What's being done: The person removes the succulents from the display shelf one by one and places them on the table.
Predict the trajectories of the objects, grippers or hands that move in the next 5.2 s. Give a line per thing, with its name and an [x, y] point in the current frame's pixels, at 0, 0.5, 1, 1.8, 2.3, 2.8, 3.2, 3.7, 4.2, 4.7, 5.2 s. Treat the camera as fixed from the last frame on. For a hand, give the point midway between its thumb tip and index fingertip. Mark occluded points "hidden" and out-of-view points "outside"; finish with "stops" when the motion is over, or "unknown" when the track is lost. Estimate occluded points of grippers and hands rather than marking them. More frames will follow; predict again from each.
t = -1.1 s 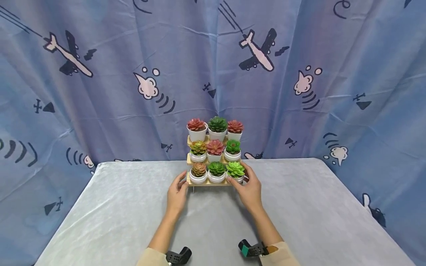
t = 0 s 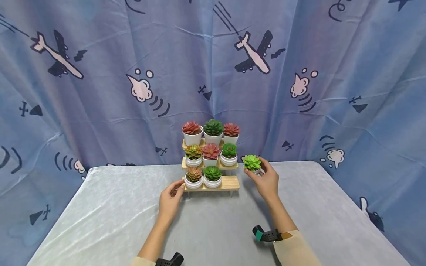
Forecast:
right hand: [258, 163] [261, 159] [263, 163] [260, 166] [262, 161] [257, 151] [245, 155] [226, 166] [220, 171] [218, 174] [221, 172]

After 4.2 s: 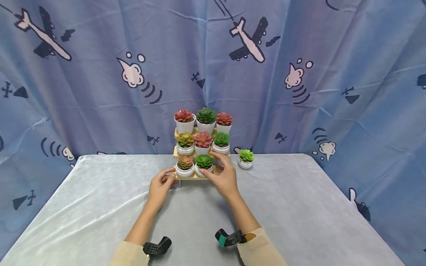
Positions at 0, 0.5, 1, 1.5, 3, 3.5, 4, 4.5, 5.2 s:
dark green succulent in round white pot: [204, 166] [204, 166] [205, 163] [216, 152] [268, 151] [264, 157] [262, 160] stops
right hand: [212, 161] [209, 164] [213, 161] [223, 151] [274, 148] [271, 154] [268, 158] [268, 157] [266, 138]

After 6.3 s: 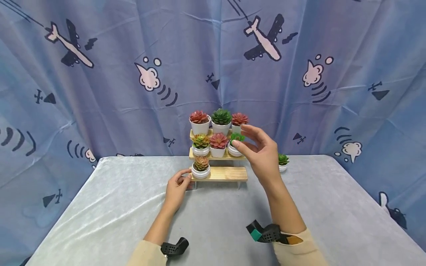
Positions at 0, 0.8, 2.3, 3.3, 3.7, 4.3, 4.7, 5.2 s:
orange-brown succulent in round white pot: [201, 168] [201, 168] [201, 168] [211, 159] [216, 151] [257, 143] [279, 142] [287, 146]
right hand: [245, 135] [216, 150] [203, 167] [215, 160] [221, 152] [262, 143] [283, 142] [292, 144]

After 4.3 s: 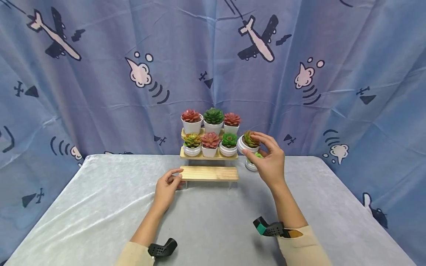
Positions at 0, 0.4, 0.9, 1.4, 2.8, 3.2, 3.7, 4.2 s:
orange-brown succulent in round white pot: [249, 143] [270, 143] [278, 147] [289, 152] [288, 164] stops
right hand: [254, 143] [275, 143] [283, 145] [293, 149] [290, 162] [290, 162] [287, 148] [272, 140]

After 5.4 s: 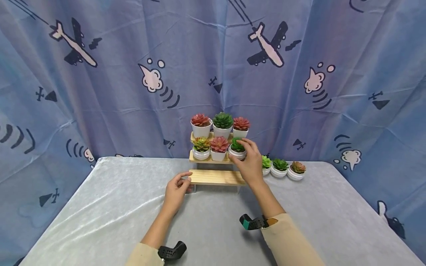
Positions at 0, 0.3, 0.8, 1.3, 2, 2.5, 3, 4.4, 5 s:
green succulent in round white pot: [237, 149] [238, 149] [251, 151] [265, 159] [271, 167] [269, 175] [268, 178] stops
right hand: [240, 148] [240, 148] [253, 152] [268, 160] [275, 167] [272, 174] [272, 176] [269, 173] [246, 158]

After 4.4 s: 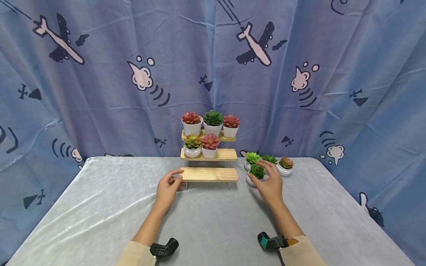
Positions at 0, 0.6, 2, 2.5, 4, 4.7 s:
pink succulent in tapered white pot: [210, 146] [210, 146] [210, 146] [219, 147] [277, 160] [278, 166]
right hand: [259, 169] [237, 155] [214, 143] [224, 143] [283, 158] [284, 165]

